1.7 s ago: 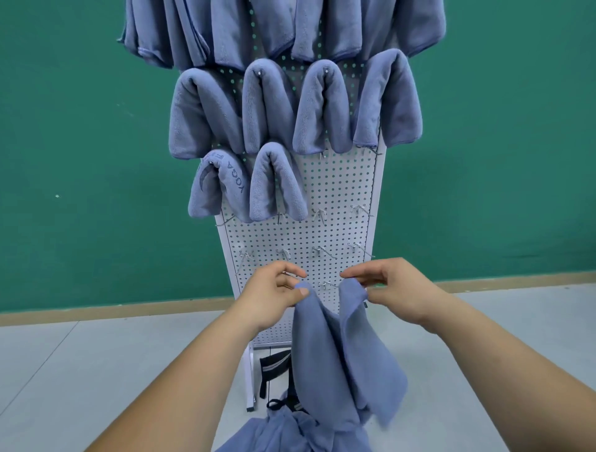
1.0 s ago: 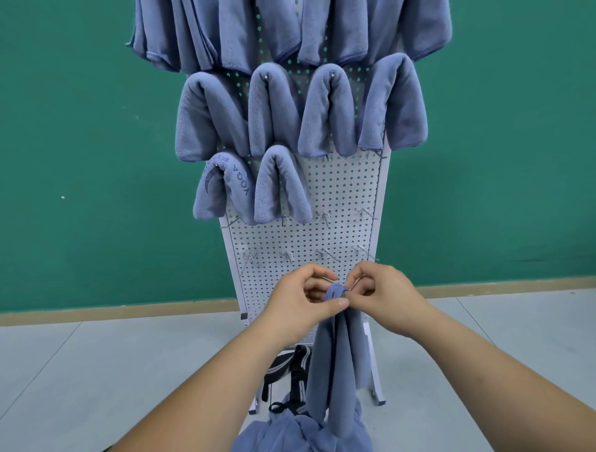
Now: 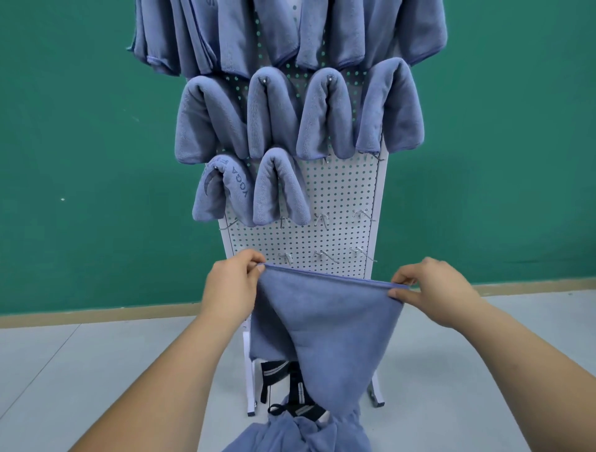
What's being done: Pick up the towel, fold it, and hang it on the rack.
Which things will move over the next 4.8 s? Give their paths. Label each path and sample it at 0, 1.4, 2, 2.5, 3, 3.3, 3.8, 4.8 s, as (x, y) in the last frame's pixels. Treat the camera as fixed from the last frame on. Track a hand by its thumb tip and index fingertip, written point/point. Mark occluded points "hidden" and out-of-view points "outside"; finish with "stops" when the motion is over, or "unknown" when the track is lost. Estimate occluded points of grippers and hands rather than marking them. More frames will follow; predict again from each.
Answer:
blue towel: (328, 331) (327, 321) (344, 330) (338, 329) (330, 361) (328, 351) (359, 346) (331, 354)
left hand: (258, 265)/(263, 262) (256, 279)/(256, 288) (267, 266)/(270, 271) (314, 293)/(313, 295) (323, 301)/(324, 299) (319, 297)/(329, 297) (305, 310)/(302, 301) (306, 303)/(302, 303)
right hand: (388, 291)/(394, 289) (400, 285)/(407, 291) (417, 261)/(411, 271) (354, 284)/(355, 289) (334, 301)/(333, 302) (323, 308)/(331, 300) (358, 286)/(356, 285) (363, 309)/(370, 309)

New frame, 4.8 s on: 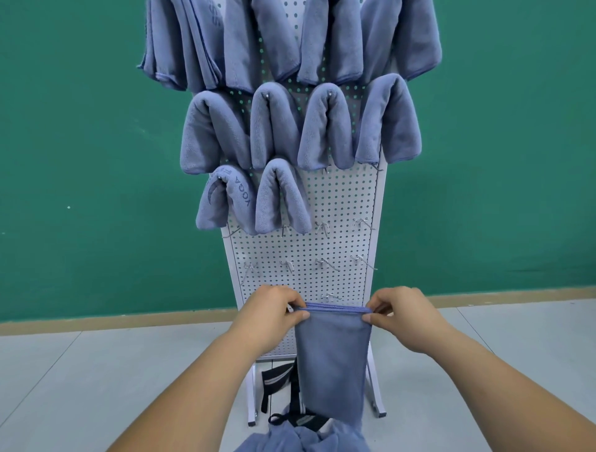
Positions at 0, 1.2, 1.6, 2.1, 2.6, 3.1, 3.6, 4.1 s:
blue towel: (332, 362) (334, 331) (322, 320) (340, 308) (338, 309) (341, 301) (342, 310) (340, 332)
left hand: (307, 311)/(303, 310) (310, 281)/(317, 276) (264, 264)/(268, 266) (264, 274)/(258, 273) (264, 294)/(270, 270) (282, 290)/(280, 292) (276, 293)/(277, 286) (291, 313)/(279, 312)
right hand: (364, 317)/(371, 317) (352, 360)/(368, 350) (380, 343)/(394, 343) (396, 279)/(403, 277) (394, 292)/(392, 280) (402, 292)/(399, 284) (401, 317)/(401, 310) (380, 325)/(388, 327)

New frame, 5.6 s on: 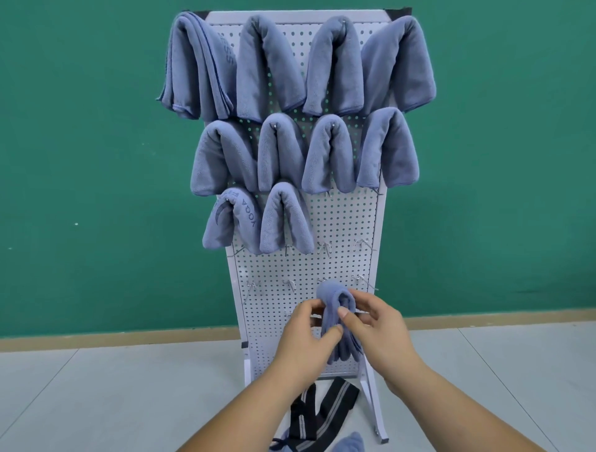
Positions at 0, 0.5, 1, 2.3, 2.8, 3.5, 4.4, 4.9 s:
blue towel: (338, 317) (329, 308) (338, 190) (332, 216) stops
blue towel: hidden hidden hidden hidden outside outside outside (320, 389)
left hand: (338, 322)/(330, 306) (330, 312)/(323, 296) (314, 197)/(316, 174) (316, 324)/(307, 296) outside outside (304, 371)/(297, 374) (283, 340)/(275, 340)
right hand: (341, 312)/(344, 295) (341, 309)/(339, 293) (359, 192)/(353, 177) (344, 312)/(349, 282) outside outside (314, 389)/(315, 380) (364, 314)/(366, 324)

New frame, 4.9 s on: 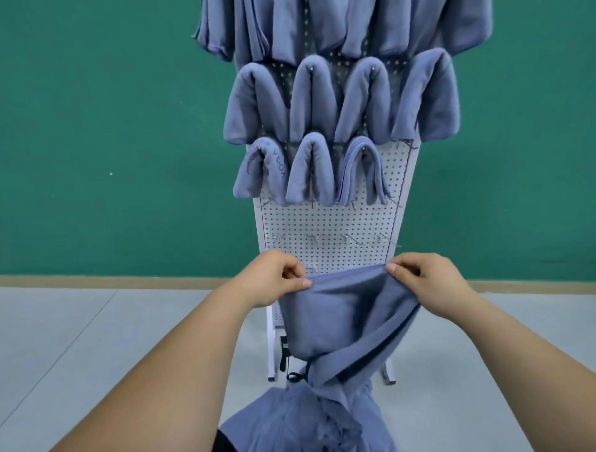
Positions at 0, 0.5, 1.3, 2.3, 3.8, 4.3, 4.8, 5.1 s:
blue towel: (343, 326) (372, 308) (363, 321) (364, 316) (371, 320) (347, 287) (358, 294) (349, 293)
left hand: (309, 284)/(302, 284) (286, 250)/(285, 255) (337, 242)/(338, 248) (279, 256)/(280, 257) (334, 247)/(339, 239) (278, 231)/(282, 227) (282, 241)/(283, 239) (265, 236)/(269, 238)
right hand: (388, 265)/(389, 274) (425, 269)/(427, 274) (391, 267)/(396, 275) (442, 264)/(443, 265) (391, 281)/(392, 274) (433, 274)/(443, 276) (452, 255)/(454, 246) (440, 272)/(448, 274)

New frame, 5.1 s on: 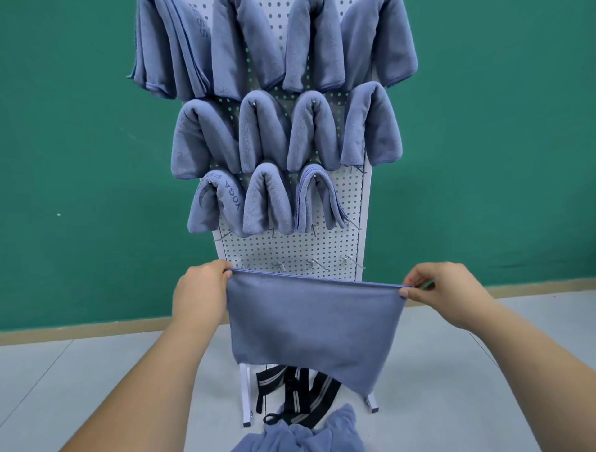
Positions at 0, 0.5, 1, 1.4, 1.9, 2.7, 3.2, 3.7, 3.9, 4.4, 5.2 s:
blue towel: (313, 324) (324, 316) (326, 355) (329, 360) (312, 361) (321, 329) (332, 340) (314, 338) (301, 324) (307, 299) (333, 322)
left hand: (223, 270)/(229, 272) (242, 269)/(244, 275) (319, 295)/(319, 295) (328, 290)/(317, 290) (317, 303)/(320, 298) (284, 286)/(279, 285) (317, 296)/(312, 269) (295, 259)/(300, 254) (264, 251)/(267, 245) (235, 253)/(238, 260) (262, 289)/(249, 262)
right hand: (401, 293)/(408, 294) (404, 264)/(402, 272) (330, 291)/(330, 293) (335, 301)/(317, 295) (346, 324)/(336, 301) (361, 297)/(360, 278) (337, 292)/(339, 289) (347, 369)/(346, 355) (359, 361)/(367, 355) (379, 292)/(389, 301) (393, 296)/(395, 268)

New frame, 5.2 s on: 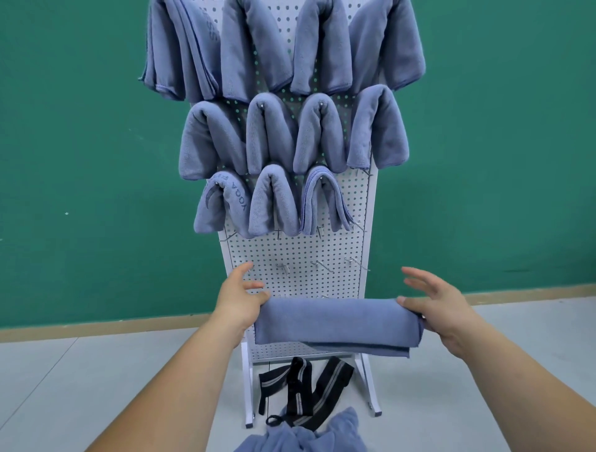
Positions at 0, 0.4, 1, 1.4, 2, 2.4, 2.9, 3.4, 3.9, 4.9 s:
blue towel: (337, 324) (337, 319) (335, 337) (337, 297) (367, 253) (384, 169) (371, 177) (366, 187) (365, 172) (366, 198)
left hand: (267, 290)/(254, 263) (280, 314)/(287, 292) (276, 315)/(273, 313) (314, 300)/(311, 277) (362, 257)/(361, 237) (374, 165)/(379, 147) (357, 172)/(366, 165) (358, 181)/(360, 173) (347, 160)/(345, 165) (326, 396)/(322, 361)
right hand: (398, 300)/(400, 271) (400, 319)/(389, 299) (390, 324)/(394, 319) (357, 299)/(361, 280) (372, 250)/(385, 241) (404, 161)/(398, 152) (393, 171)/(382, 169) (381, 181)/(379, 175) (388, 164)/(394, 159) (358, 363)/(361, 339)

